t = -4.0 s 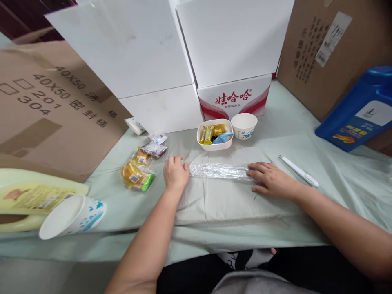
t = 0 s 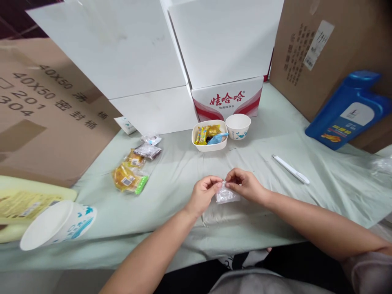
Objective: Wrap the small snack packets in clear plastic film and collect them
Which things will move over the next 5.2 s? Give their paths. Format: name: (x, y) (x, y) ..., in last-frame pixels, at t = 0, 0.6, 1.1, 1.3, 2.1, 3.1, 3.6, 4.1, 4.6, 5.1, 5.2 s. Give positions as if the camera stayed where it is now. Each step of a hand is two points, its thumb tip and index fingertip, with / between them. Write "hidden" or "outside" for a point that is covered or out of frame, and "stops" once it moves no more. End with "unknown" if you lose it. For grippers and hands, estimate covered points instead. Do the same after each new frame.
clear plastic film: (226, 193) (212, 180) (235, 127) hidden hidden hidden hidden hidden hidden hidden hidden
clear plastic film: (124, 178) (124, 178) (124, 178) (124, 178) (227, 183) (228, 178) (230, 180) (231, 179) (225, 182) (223, 189) (223, 189)
yellow snack packet: (124, 177) (124, 177) (124, 177) (124, 177) (227, 178) (229, 176) (232, 178) (221, 174) (223, 174) (225, 176) (225, 176)
white utility knife: (291, 169) (291, 169) (286, 168) (285, 167) (278, 166) (275, 166) (278, 169) stops
left hand: (225, 185)/(222, 180) (212, 173)/(210, 174) (202, 172)/(204, 168) (167, 162)/(160, 155) (222, 179)/(220, 172) (223, 187)/(226, 174) (215, 184)/(219, 182) (197, 184)/(200, 185) (208, 192)/(214, 191) (208, 179)/(215, 170) (209, 177)/(216, 174)
right hand: (226, 184)/(227, 182) (224, 181)/(210, 180) (233, 129)/(233, 126) (250, 144)/(249, 139) (274, 164)/(266, 160) (258, 166)/(251, 163) (249, 175)/(240, 175) (262, 161)/(257, 162) (241, 199)/(240, 202) (242, 188)/(239, 169) (243, 186)/(239, 171)

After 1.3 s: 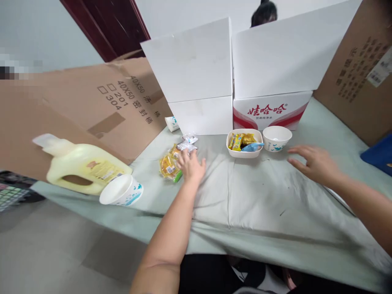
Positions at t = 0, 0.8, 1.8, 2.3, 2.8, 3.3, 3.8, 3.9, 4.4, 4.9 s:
clear plastic film: (168, 167) (260, 192) (261, 188) (265, 190) (265, 189) (257, 191) (253, 197) (254, 197) (247, 194) (259, 196)
yellow snack packet: (168, 166) (262, 187) (263, 186) (267, 188) (255, 182) (256, 183) (258, 185) (259, 185) (244, 138) (240, 140)
white utility knife: (334, 191) (325, 188) (320, 187) (329, 191) stops
left hand: (203, 160)/(198, 153) (255, 187)/(253, 180) (254, 196)/(260, 183) (248, 190)/(254, 190) (229, 186)/(232, 187) (241, 196)/(245, 197) (238, 184)/(246, 177) (241, 182)/(247, 180) (237, 161)/(232, 148) (240, 188)/(241, 186)
right hand: (290, 158)/(288, 153) (316, 185)/(305, 178) (296, 184)/(286, 178) (286, 190)/(276, 187) (303, 179)/(296, 178) (274, 213)/(272, 216) (274, 203)/(272, 181) (275, 200)/(272, 184) (274, 197)/(272, 193) (279, 197)/(282, 176)

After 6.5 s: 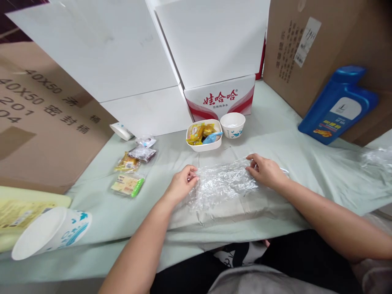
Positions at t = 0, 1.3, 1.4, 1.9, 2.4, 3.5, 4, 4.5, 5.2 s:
clear plastic film: (224, 184) (227, 179) (226, 181) (221, 176) (221, 174) (221, 177) (239, 183) (234, 179) (237, 186)
left hand: (197, 178)/(197, 173) (223, 196)/(227, 182) (221, 195)/(224, 180) (197, 199)/(198, 195) (187, 187)/(187, 187) (224, 194)/(224, 181) (235, 222)/(248, 206) (233, 209)/(238, 198) (222, 188)/(230, 185)
right hand: (249, 168)/(247, 160) (250, 164)/(248, 156) (240, 185)/(235, 168) (252, 188)/(246, 185) (255, 171)/(254, 174) (253, 171)/(253, 170) (250, 161)/(241, 166) (251, 159)/(239, 160) (236, 167)/(230, 166)

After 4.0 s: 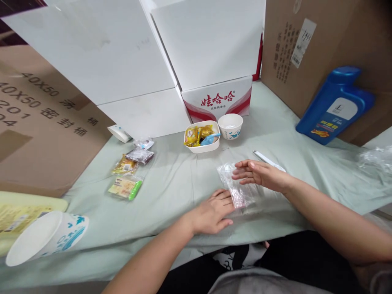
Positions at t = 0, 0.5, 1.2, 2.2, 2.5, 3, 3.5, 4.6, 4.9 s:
clear plastic film: (236, 185) (232, 181) (234, 187) (229, 186) (233, 184) (234, 184) (229, 151) hidden hidden
clear plastic film: (140, 155) (140, 155) (140, 155) (140, 155) (140, 155) (140, 155) (140, 155) (139, 156) (167, 160)
dark brown snack packets: (140, 156) (140, 156) (140, 156) (140, 156) (140, 156) (140, 156) (140, 156) (140, 156) (167, 162)
white utility knife: (269, 162) (269, 162) (269, 162) (269, 162) (269, 162) (269, 162) hidden (263, 156) (264, 157)
left hand: (233, 224)/(246, 207) (231, 211)/(236, 200) (219, 190)/(228, 187) (215, 196)/(227, 196) (214, 198)/(226, 199) (225, 201)/(231, 199) (206, 186)/(210, 182) (157, 167)/(152, 160) (174, 170)/(175, 163)
right hand: (247, 163)/(238, 168) (248, 161)/(236, 161) (233, 169)/(228, 168) (237, 198)/(236, 203) (234, 176)/(235, 179) (239, 170)/(239, 169) (237, 151)/(229, 153) (257, 160)/(257, 157) (258, 161)/(256, 155)

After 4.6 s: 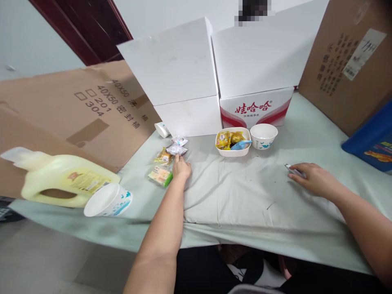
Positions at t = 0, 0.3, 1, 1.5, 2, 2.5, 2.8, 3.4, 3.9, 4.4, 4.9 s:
clear plastic film: (177, 150) (200, 158) (249, 184) (249, 191) (257, 188) (258, 186) (263, 183) (260, 176) (250, 177) (242, 174) (240, 174)
dark brown snack packets: (178, 151) (201, 159) (249, 185) (248, 191) (256, 189) (257, 187) (263, 184) (261, 175) (251, 178) (246, 177) (242, 187)
white utility knife: (298, 171) (299, 172) (296, 175) (292, 181) (302, 181) (315, 180) stops
left hand: (189, 163)/(185, 156) (205, 168)/(205, 162) (255, 203)/(254, 191) (244, 194)/(247, 182) (255, 198)/(248, 183) (247, 194)/(249, 182) (242, 181)/(242, 183) (235, 184)/(239, 172) (218, 165)/(217, 165) (213, 164)/(213, 163) (224, 176)/(225, 175)
right hand: (290, 174)/(289, 171) (291, 175)/(288, 168) (294, 175)/(283, 169) (285, 182)/(272, 177) (271, 194)/(256, 188) (272, 187)/(267, 173) (276, 180)/(266, 178) (275, 177)/(273, 165) (289, 167)/(282, 167) (255, 172)/(264, 168) (257, 169)/(251, 165)

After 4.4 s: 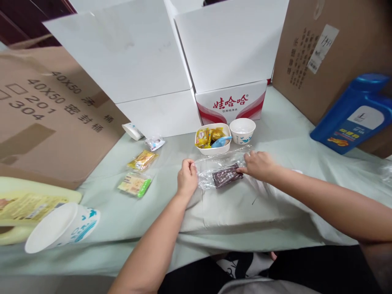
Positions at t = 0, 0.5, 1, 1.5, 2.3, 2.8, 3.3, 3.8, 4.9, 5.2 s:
clear plastic film: (223, 171) (221, 172) (226, 184) (228, 196) (234, 192) (234, 192) (220, 189) (234, 190) (233, 184) (233, 181)
dark brown snack packets: (227, 175) (223, 186) (223, 186) (223, 186) (233, 129) (217, 128) (220, 131) stops
left hand: (193, 165)/(193, 164) (206, 176)/(207, 175) (203, 209)/(211, 217) (208, 198)/(203, 202) (217, 214)/(214, 176) (215, 213)/(213, 177) (200, 183)/(201, 173) (219, 207)/(220, 197) (206, 180)/(206, 180) (206, 172)/(205, 174)
right hand: (237, 168)/(245, 162) (238, 164)/(232, 161) (252, 189)/(240, 185) (263, 225)/(258, 221) (228, 137)/(231, 124) (215, 130)/(219, 128) (263, 222)/(251, 203) (269, 182)/(262, 181) (263, 170)/(262, 173) (259, 167)/(258, 169)

